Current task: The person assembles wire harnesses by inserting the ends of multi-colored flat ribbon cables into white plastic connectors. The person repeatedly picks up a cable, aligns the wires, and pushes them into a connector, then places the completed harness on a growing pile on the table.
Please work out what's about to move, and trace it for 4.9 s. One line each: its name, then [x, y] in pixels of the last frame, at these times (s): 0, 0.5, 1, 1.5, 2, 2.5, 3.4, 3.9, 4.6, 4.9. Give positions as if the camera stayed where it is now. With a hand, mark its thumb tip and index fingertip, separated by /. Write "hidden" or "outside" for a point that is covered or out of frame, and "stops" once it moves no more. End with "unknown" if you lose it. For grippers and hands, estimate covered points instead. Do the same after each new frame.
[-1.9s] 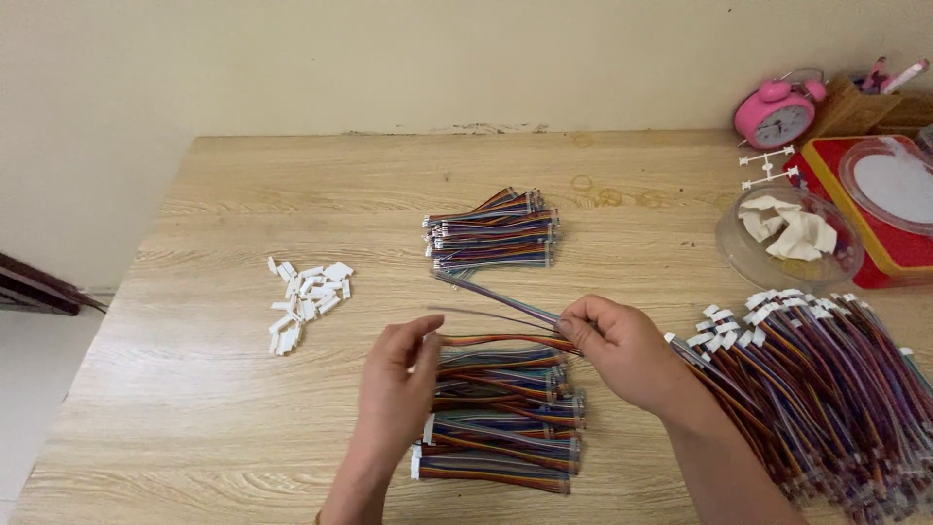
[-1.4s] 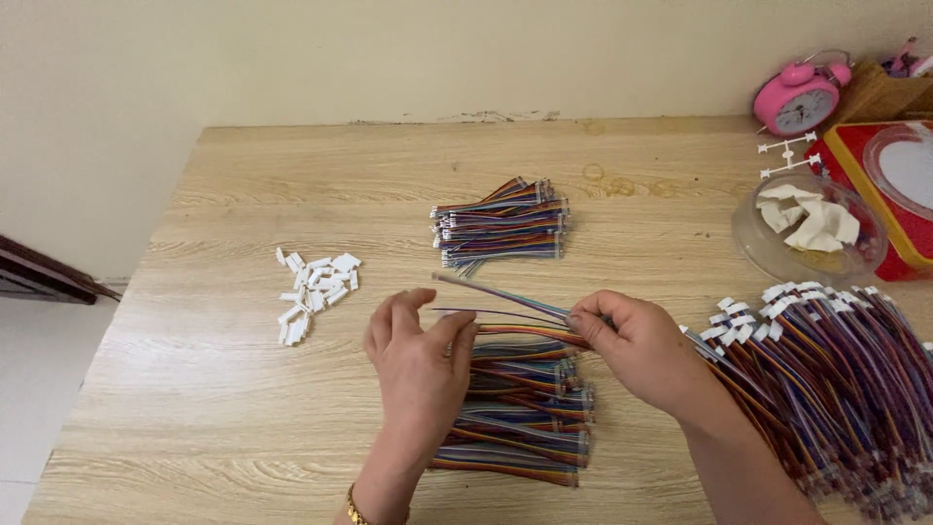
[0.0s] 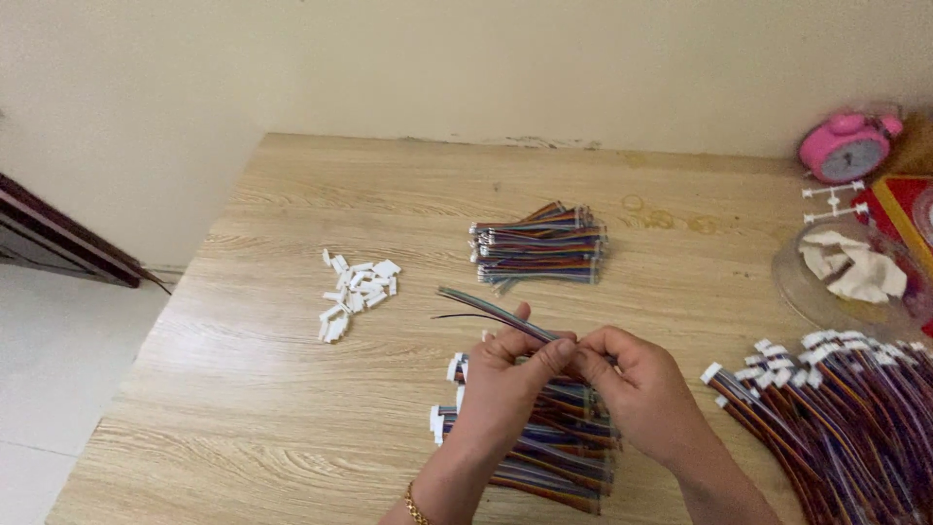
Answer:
multi-colored ribbon cable: [518, 325] [527, 343] [556, 358] [561, 378] [566, 376] [560, 359] [570, 377] [578, 440] [566, 463] [556, 441]
left hand: [568, 347]/[570, 350] [512, 318]/[518, 329] [516, 327]/[520, 337] [539, 339]/[545, 345] [548, 344]/[560, 341] [540, 339]/[550, 342] [539, 355]/[553, 364] [553, 423]/[561, 422] [540, 444]/[554, 449] [529, 421]/[540, 428]
right hand: [576, 356]/[572, 362] [591, 363]/[593, 372] [612, 369]/[613, 371] [553, 357]/[545, 348] [562, 356]/[553, 358] [565, 357]/[566, 372] [571, 382]/[581, 382] [587, 441]/[592, 454] [577, 463]/[580, 472] [560, 453]/[553, 442]

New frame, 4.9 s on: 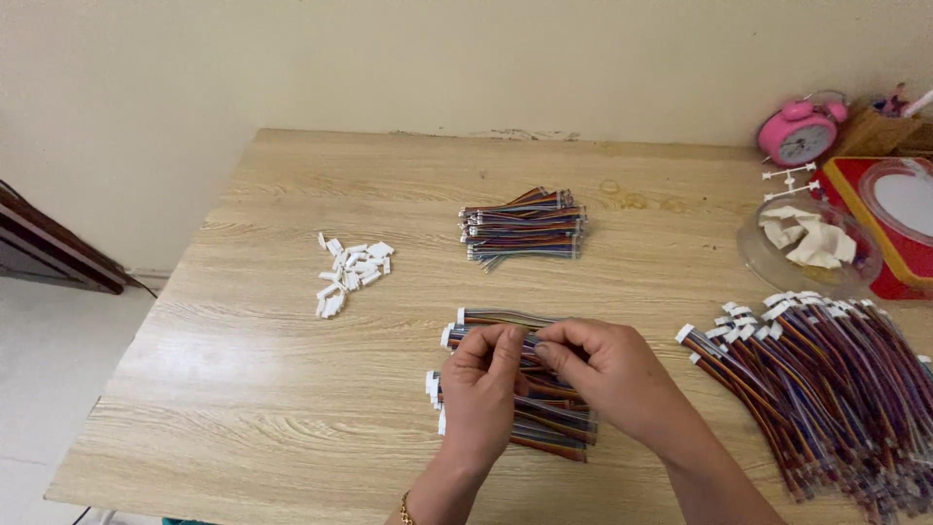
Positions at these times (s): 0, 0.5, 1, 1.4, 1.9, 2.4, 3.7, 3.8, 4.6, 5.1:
multi-colored ribbon cable: [536, 347] [535, 313] [522, 294] [526, 294] [530, 305] [520, 313] [526, 301] [525, 300] [530, 305] [530, 306]
white plastic connector: hidden [509, 340] [505, 289] [502, 289] [498, 301] [501, 303] [509, 288] [510, 290] [515, 295] [516, 295]
left hand: [514, 332]/[523, 340] [490, 298]/[500, 277] [493, 292]/[508, 267] [497, 291]/[495, 281] [492, 300]/[503, 306] [491, 293]/[496, 305] [506, 293]/[518, 294] [507, 295]/[519, 297] [514, 302]/[524, 303] [515, 303]/[524, 301]
right hand: [540, 353]/[534, 349] [535, 309]/[536, 320] [523, 286]/[521, 300] [527, 280]/[524, 293] [529, 283]/[525, 291] [523, 304]/[532, 308] [532, 297]/[542, 299] [532, 299]/[544, 302] [536, 301]/[548, 303] [537, 303]/[545, 312]

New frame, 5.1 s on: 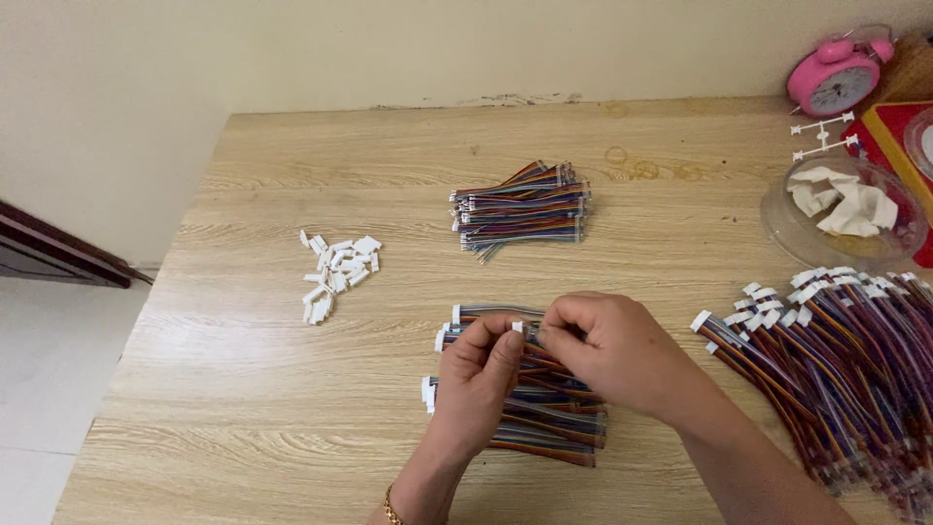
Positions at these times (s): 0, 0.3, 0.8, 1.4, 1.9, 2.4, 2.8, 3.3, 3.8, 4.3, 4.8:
multi-colored ribbon cable: [535, 337] [539, 341] [539, 339] [527, 345] [532, 353] [508, 355] [497, 338] [530, 342] [530, 342] hidden hidden
white plastic connector: [518, 328] [523, 332] [522, 333] [502, 337] [507, 347] [491, 344] [471, 334] [454, 341] [445, 347] stops
multi-colored ribbon cable: hidden hidden hidden hidden hidden hidden hidden [540, 241] [548, 246] [499, 294] [470, 325]
left hand: [517, 336]/[527, 331] [523, 339]/[533, 335] [516, 335]/[525, 337] [507, 338]/[517, 341] [498, 335]/[508, 348] [489, 343]/[505, 345] [473, 337]/[478, 337] [478, 343]/[458, 322] [506, 350]/[504, 335] [524, 345]/[507, 300] [505, 356]/[517, 340]
right hand: [541, 340]/[552, 349] [543, 340]/[555, 338] [541, 338]/[546, 333] [534, 345]/[539, 342] [527, 345]/[535, 353] [496, 349]/[511, 347] [494, 337]/[502, 336] [568, 235]/[600, 214] [601, 225]/[588, 227] [587, 304]/[561, 315] [559, 327]/[555, 356]

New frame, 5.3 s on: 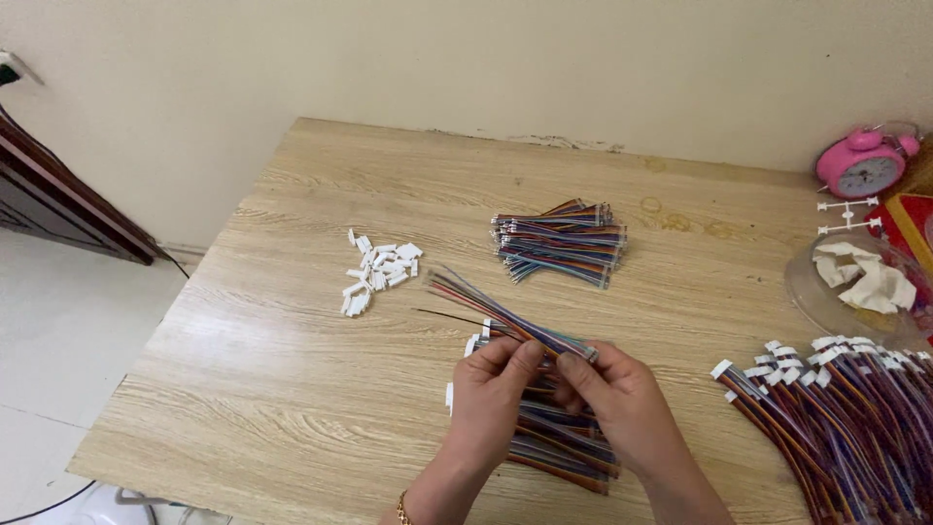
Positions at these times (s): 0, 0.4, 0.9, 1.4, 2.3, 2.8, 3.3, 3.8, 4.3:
multi-colored ribbon cable: [510, 321] [515, 322] [517, 324] [519, 323] [552, 327] [562, 344] [569, 324] [590, 342] [585, 346]
left hand: [534, 344]/[545, 352] [536, 341]/[549, 343] [538, 344]/[548, 351] [535, 337]/[544, 347] [463, 293]/[479, 288] [521, 316]/[531, 317] [526, 324]/[536, 327] [509, 320]/[520, 351] [525, 332]/[532, 339]
right hand: [570, 360]/[556, 366] [569, 361]/[560, 378] [578, 357]/[562, 360] [580, 360]/[570, 374] [607, 355]/[596, 369] [550, 354]/[546, 329] [540, 346]/[533, 343] [554, 344]/[553, 349] [555, 355]/[550, 361]

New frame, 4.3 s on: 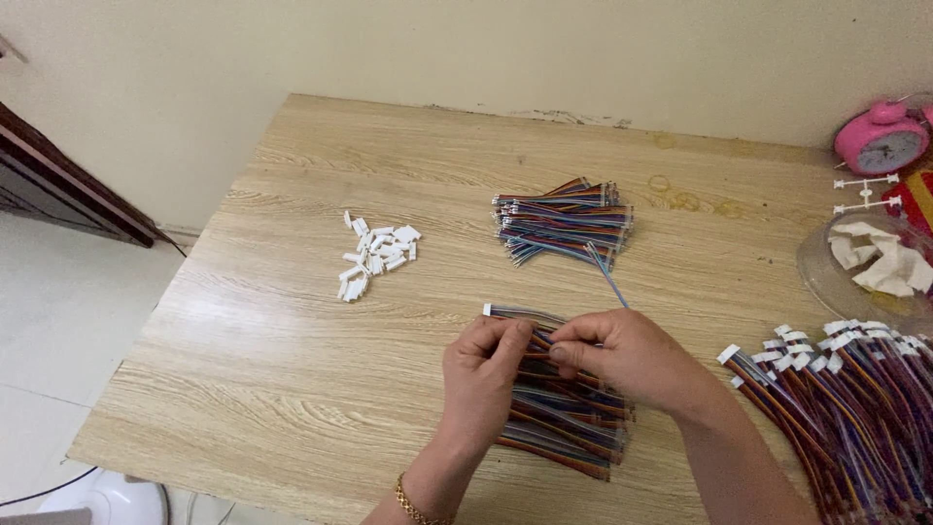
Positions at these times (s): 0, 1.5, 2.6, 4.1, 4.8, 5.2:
multi-colored ribbon cable: [590, 340] [591, 346] [588, 335] [597, 353] [638, 363] [641, 366]
white plastic connector: hidden hidden [333, 291] [528, 350] stops
left hand: [527, 327]/[535, 334] [526, 328]/[534, 338] [346, 287]/[337, 285] [516, 347]/[528, 333] [522, 346]/[538, 318] [525, 350]/[541, 322]
right hand: [559, 350]/[553, 356] [553, 354]/[559, 361] [554, 339]/[550, 350] [554, 355]/[550, 365] [564, 369]/[575, 370] [566, 372]/[578, 373]

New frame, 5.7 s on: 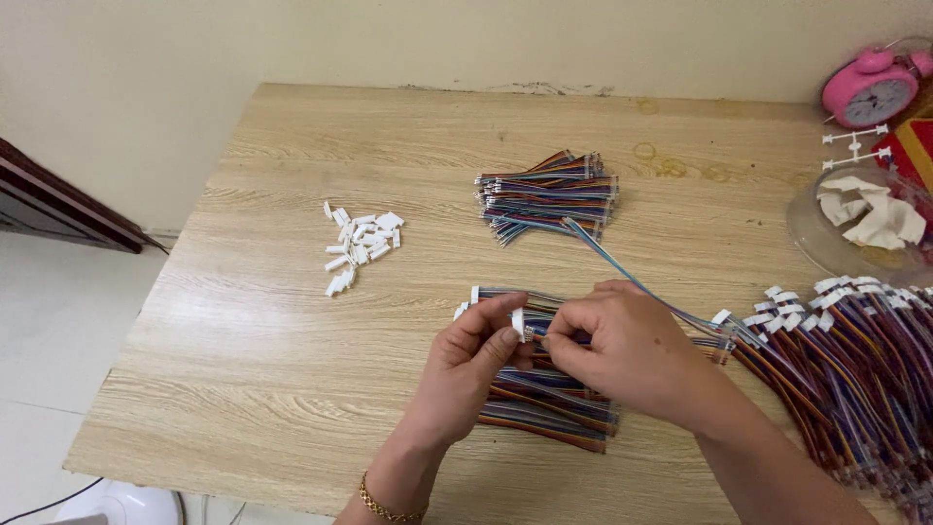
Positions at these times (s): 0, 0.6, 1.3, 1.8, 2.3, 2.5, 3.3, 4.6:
multi-colored ribbon cable: [630, 335] [640, 339] [643, 339] [644, 338] [649, 337] stops
white plastic connector: [519, 324] [533, 330] [535, 328] [537, 326] [536, 323] [535, 323] [539, 320] [549, 323]
left hand: [516, 331]/[528, 300] [528, 340]/[538, 304] [529, 334]/[540, 301] [530, 333]/[542, 299] [530, 329]/[541, 297] [530, 330]/[540, 295] [533, 329]/[543, 295] [541, 330]/[551, 299]
right hand: [551, 346]/[566, 347] [556, 345]/[568, 348] [566, 341]/[573, 347] stops

